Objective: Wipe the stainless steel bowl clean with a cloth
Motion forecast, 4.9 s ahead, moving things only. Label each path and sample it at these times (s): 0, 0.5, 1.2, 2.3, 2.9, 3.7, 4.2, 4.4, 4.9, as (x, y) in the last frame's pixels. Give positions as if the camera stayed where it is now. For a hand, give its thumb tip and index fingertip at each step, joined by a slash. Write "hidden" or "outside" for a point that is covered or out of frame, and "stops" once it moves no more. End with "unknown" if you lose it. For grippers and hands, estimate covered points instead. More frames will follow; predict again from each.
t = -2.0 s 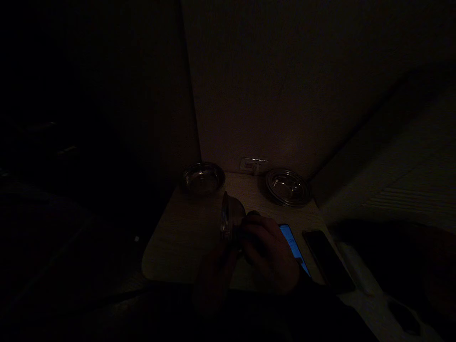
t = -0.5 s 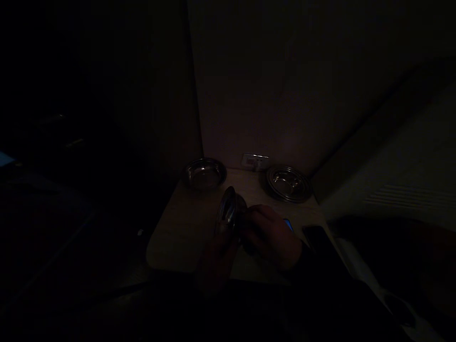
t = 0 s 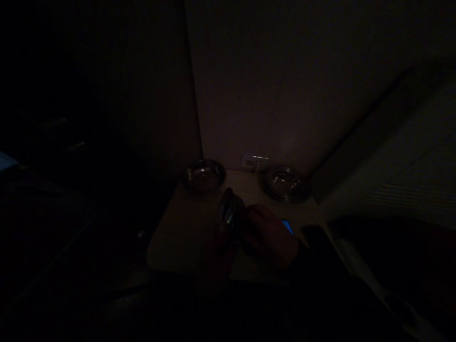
dark blue-green cloth: (246, 230) (244, 231) (242, 231) (240, 231) (240, 231) (242, 231) (242, 216) (243, 213) (250, 212)
left hand: (236, 235)/(238, 228) (236, 235)/(239, 230) (233, 236)/(235, 235) (230, 234)/(233, 235) (230, 237)/(234, 237) (226, 239)/(226, 232) (230, 238)/(232, 235) stops
right hand: (243, 225)/(238, 220) (242, 225)/(238, 219) (240, 227)/(236, 220) (237, 226)/(238, 219) (239, 227)/(238, 219) (243, 233)/(236, 221) (237, 227)/(228, 221) (234, 228)/(225, 224) (232, 227)/(223, 224)

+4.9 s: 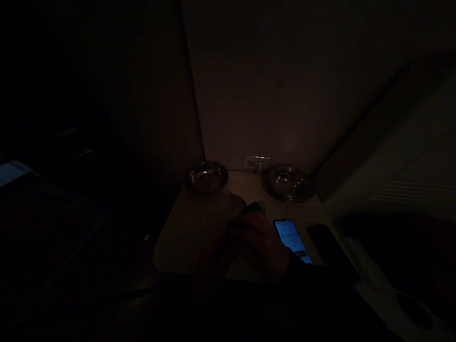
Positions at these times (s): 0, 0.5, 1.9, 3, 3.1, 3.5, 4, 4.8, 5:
small stainless steel bowl: (235, 211) (233, 208) (225, 219) (225, 216) (227, 213) (239, 210) (243, 211) stops
dark blue-green cloth: (252, 211) (237, 225) (259, 237) (247, 213) (245, 201) (255, 213) (260, 220) (266, 219) (264, 211)
left hand: (235, 240)/(236, 237) (235, 241)/(238, 237) (215, 240)/(215, 234) (219, 236)/(218, 236) (222, 231)/(223, 231) (236, 227)/(238, 228) (241, 231)/(242, 228) (244, 237)/(244, 234) (246, 236)/(248, 234)
right hand: (235, 226)/(226, 224) (235, 221)/(226, 218) (274, 223)/(267, 218) (240, 233)/(229, 216) (244, 222)/(234, 207) (259, 233)/(252, 215) (263, 240)/(255, 225) (263, 241)/(252, 226) (264, 233)/(254, 217)

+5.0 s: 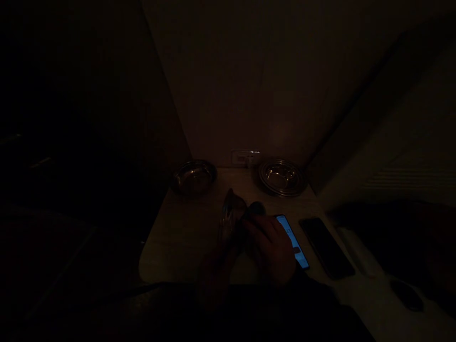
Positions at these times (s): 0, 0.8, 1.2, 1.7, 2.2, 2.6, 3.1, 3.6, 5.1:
small stainless steel bowl: (231, 217) (231, 214) (231, 213) (235, 221) (234, 217) (236, 214) (233, 210) (233, 205) (231, 212)
dark blue-green cloth: (251, 216) (249, 219) (250, 217) (250, 231) (253, 225) (253, 217) (247, 209) (246, 203) (245, 213)
left hand: (234, 243)/(237, 239) (229, 240)/(229, 230) (226, 239)/(226, 231) (227, 241)/(228, 237) (225, 243)/(227, 236) (231, 244)/(235, 241) (228, 240)/(228, 230) (230, 239)/(231, 231) (229, 241)/(230, 234)
right hand: (252, 240)/(239, 224) (246, 239)/(234, 226) (243, 240)/(228, 229) (260, 228)/(253, 216) (247, 259)/(232, 247) (246, 243)/(231, 230) (241, 239)/(227, 227) (238, 237)/(225, 226) (250, 240)/(240, 225)

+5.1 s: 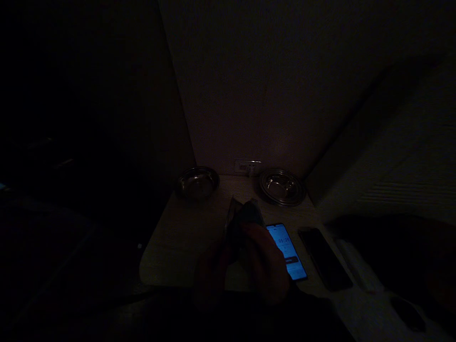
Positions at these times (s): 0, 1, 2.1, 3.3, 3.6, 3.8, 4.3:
small stainless steel bowl: (232, 217) (230, 222) (234, 231) (230, 230) (230, 228) (229, 225) (229, 224)
dark blue-green cloth: (246, 218) (245, 206) (244, 209) (246, 229) (245, 221) (244, 218) (243, 209)
left hand: (230, 245)/(231, 239) (233, 248)/(237, 242) (230, 244)/(231, 241) (224, 248)/(224, 244) (227, 247)/(229, 244) (228, 248)/(233, 248) (231, 247)/(235, 246)
right hand: (250, 243)/(241, 228) (243, 240)/(230, 227) (247, 222)/(235, 212) (257, 231)/(251, 227) (243, 244)/(241, 227) (240, 251)/(232, 233) (239, 245)/(229, 230)

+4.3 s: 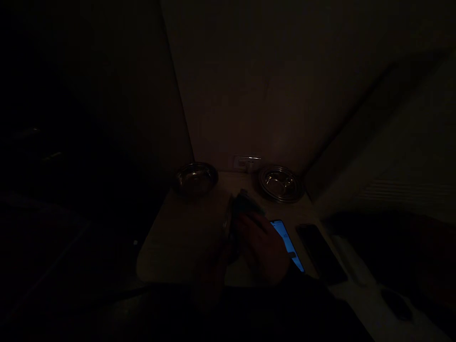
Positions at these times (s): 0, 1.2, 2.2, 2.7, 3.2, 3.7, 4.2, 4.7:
small stainless steel bowl: (229, 222) (224, 221) (225, 223) (228, 220) (229, 215) (230, 211) stops
dark blue-green cloth: (244, 207) (239, 209) (238, 218) (241, 218) (238, 221) (240, 220) (241, 220) (240, 224)
left hand: (231, 245)/(235, 244) (223, 241)/(229, 243) (226, 243)/(230, 245) (224, 242)/(226, 233) unknown
right hand: (240, 243)/(230, 228) (233, 244)/(223, 229) (241, 248)/(229, 232) (235, 254)/(223, 241) (232, 253)/(221, 240) (233, 254)/(222, 244) (237, 254)/(223, 241) (231, 257)/(220, 247)

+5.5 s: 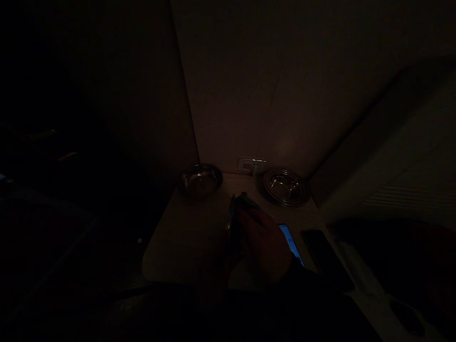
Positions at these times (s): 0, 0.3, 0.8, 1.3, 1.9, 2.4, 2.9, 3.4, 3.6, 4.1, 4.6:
small stainless steel bowl: (232, 219) (234, 210) hidden hidden (227, 209) (225, 229) (231, 229) (233, 229) (234, 229) (235, 228) (236, 222)
dark blue-green cloth: (244, 206) (245, 221) (241, 221) (243, 221) (239, 221) (258, 240) (255, 244) (255, 243) (253, 242) (251, 224) (251, 217)
right hand: (241, 228)/(233, 216) (239, 248)/(227, 239) (233, 249)/(222, 242) (236, 251)/(225, 240) (236, 252)/(223, 236) (274, 229)/(264, 224) (270, 239)/(259, 230) (267, 242)/(259, 230) (263, 246)/(258, 230) (255, 247)/(249, 225) (251, 256)/(238, 230)

